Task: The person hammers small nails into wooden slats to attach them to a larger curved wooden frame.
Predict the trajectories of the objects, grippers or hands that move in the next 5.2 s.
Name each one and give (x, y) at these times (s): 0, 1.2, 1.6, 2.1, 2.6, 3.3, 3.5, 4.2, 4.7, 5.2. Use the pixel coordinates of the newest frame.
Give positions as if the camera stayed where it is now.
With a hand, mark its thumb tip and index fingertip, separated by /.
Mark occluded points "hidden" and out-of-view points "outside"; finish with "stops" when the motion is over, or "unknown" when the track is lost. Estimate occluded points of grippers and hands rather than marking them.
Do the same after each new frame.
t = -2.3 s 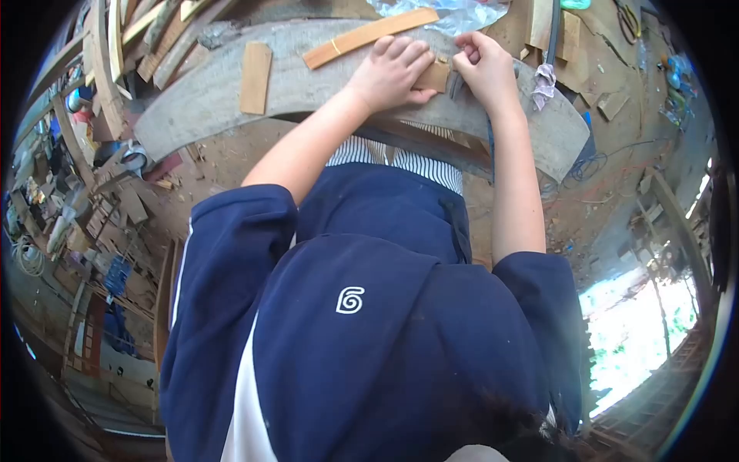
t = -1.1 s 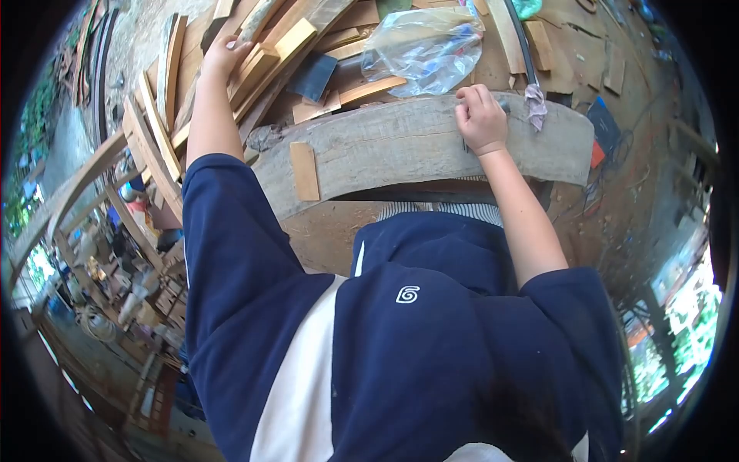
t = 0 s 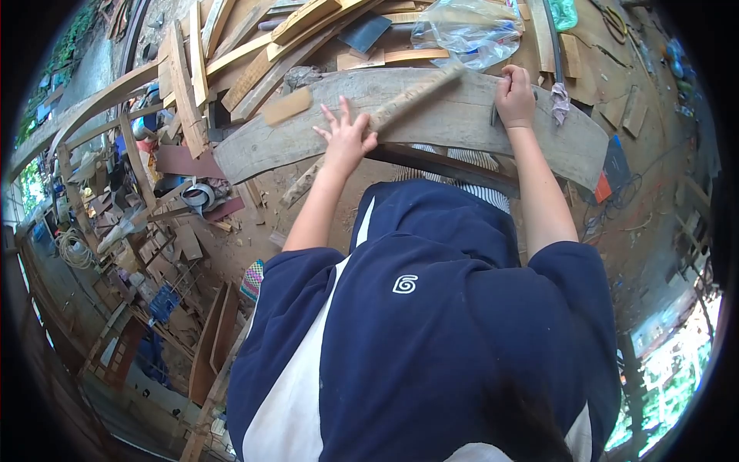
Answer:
short pale wooden slat: (286, 106) (257, 100) stops
blue-handled claw hammer: (495, 117) (495, 117) (495, 117) (495, 117) (495, 117) (495, 117) (495, 117) (525, 131) (494, 156) (488, 158)
left hand: (373, 136)/(367, 118) (413, 123)/(415, 98) (442, 123)/(435, 105) (473, 128)/(471, 112) (473, 132)/(471, 117) (469, 129)/(469, 115) stops
right hand: (504, 77)/(505, 68) (481, 114)/(483, 110) (480, 125)/(482, 121) (476, 122)/(480, 119) (479, 127)/(483, 124) (474, 124)/(477, 121) (472, 124)/(477, 121) (522, 134)/(521, 135) (488, 158)/(498, 143) (485, 160)/(495, 147)

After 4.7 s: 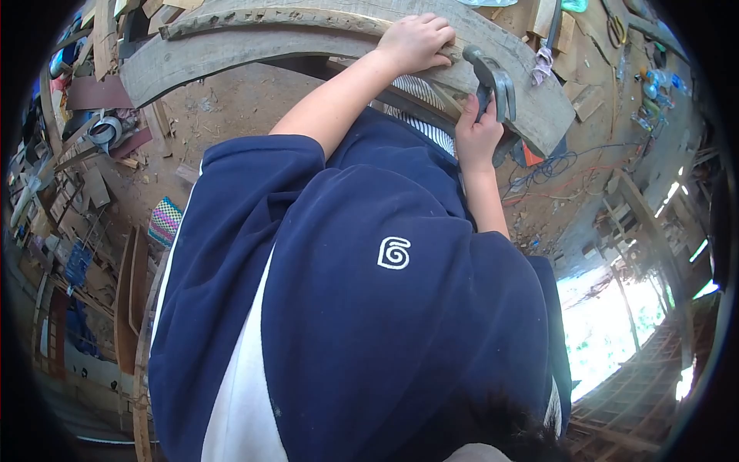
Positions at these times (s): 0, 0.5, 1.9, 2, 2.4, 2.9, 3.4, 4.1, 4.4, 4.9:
left hand: (450, 61)/(447, 40) (448, 61)/(447, 40) (447, 55)/(454, 38) (437, 27)/(440, 16) (424, 15)/outside unknown
right hand: (468, 93)/(482, 81) (467, 94)/(478, 83) (461, 92)/(471, 91) (465, 91)/(475, 89) (460, 95)/(466, 88) (468, 99)/(472, 89) (467, 98)/(474, 89) (466, 95)/(470, 91) (468, 93)/(475, 86) (472, 97)/(484, 86)

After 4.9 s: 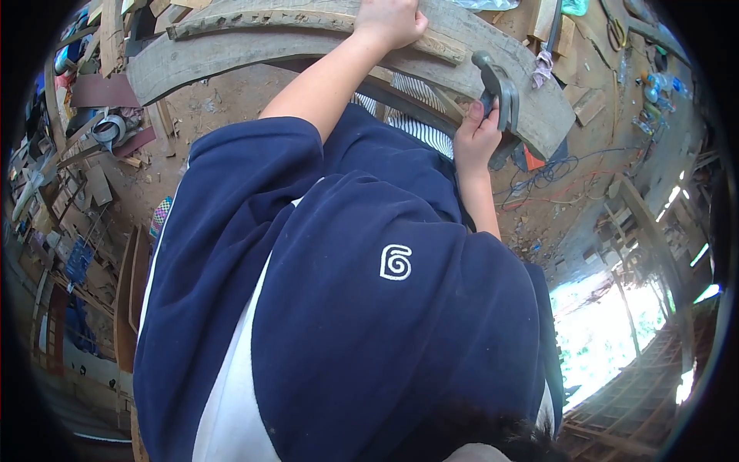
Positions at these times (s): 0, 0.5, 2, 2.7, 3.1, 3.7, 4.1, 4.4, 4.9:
long rough wooden strip: (321, 20) (320, 20) (320, 20) (324, 21) (336, 22) stops
blue-handled claw hammer: (488, 100) (475, 91) (478, 94) (475, 95) (477, 97) (482, 95) stops
clear plastic bag: hidden hidden hidden hidden outside outside outside outside (483, 5)
left hand: (421, 13)/outside (422, 13)/outside (422, 12)/outside (418, 13)/outside (424, 9)/outside (459, 1)/outside outside outside (476, 3)/(479, 0)

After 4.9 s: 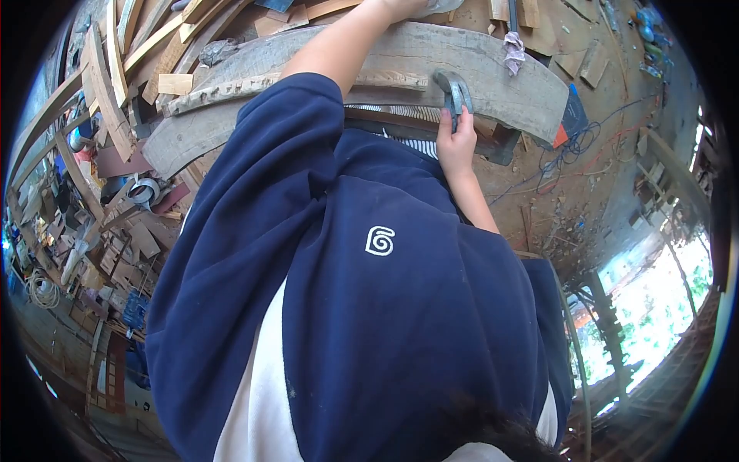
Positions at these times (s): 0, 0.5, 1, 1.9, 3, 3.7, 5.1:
blue-handled claw hammer: (454, 106) (458, 114) (453, 114) (453, 114) (470, 104) (469, 104) (443, 79)
clear plastic bag: (433, 6) (434, 8) (435, 9) (410, 4) stops
left hand: (422, 9)/(426, 3) (418, 11)/(418, 7) (417, 9)/(421, 4) outside (395, 48)/(390, 44) (416, 53)/(412, 50) (408, 50)/(412, 43)
right hand: (443, 111)/(452, 107) (446, 119)/(454, 117) (443, 118)/(451, 114) (445, 121)/(453, 118) (462, 105)/(466, 103) (460, 105)/(465, 99) (437, 86)/(441, 80)

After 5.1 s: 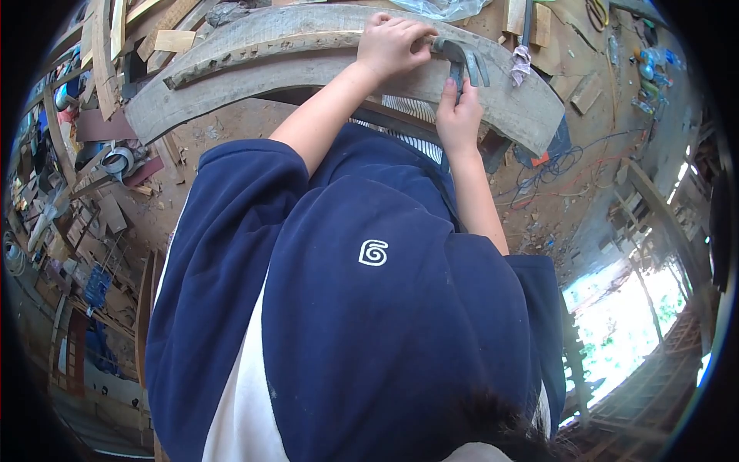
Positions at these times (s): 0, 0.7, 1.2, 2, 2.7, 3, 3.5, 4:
left hand: (424, 42)/(430, 36) (357, 2)/outside (358, 2)/(349, 3) (358, 4)/(351, 4) (357, 3)/(351, 4) stops

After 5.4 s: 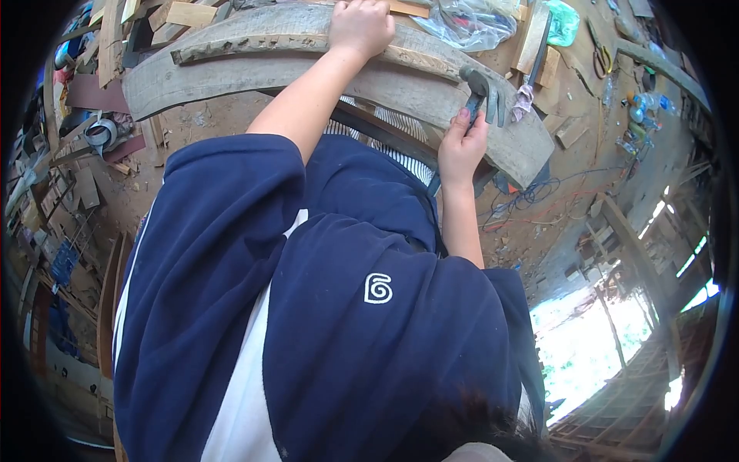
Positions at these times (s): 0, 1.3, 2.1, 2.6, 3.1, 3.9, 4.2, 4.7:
blue-handled claw hammer: (475, 106) (465, 105) (471, 140) (480, 140) (490, 143) (488, 147) (479, 128) (477, 127)
left hand: (386, 16)/(379, 14) (388, 15)/(381, 16) (383, 14)/(378, 16) (383, 13)/(379, 16) (422, 20)/(418, 15) (456, 21)/(457, 14) (460, 24)/(456, 16) (435, 70)/(436, 63)
right hand: (463, 109)/(460, 112) (450, 106)/(455, 106) (439, 164)/(441, 168) (449, 173)/(449, 178) (476, 151)/(468, 159) (465, 162)/(464, 173) (464, 143)/(464, 154) (463, 146)/(455, 154)

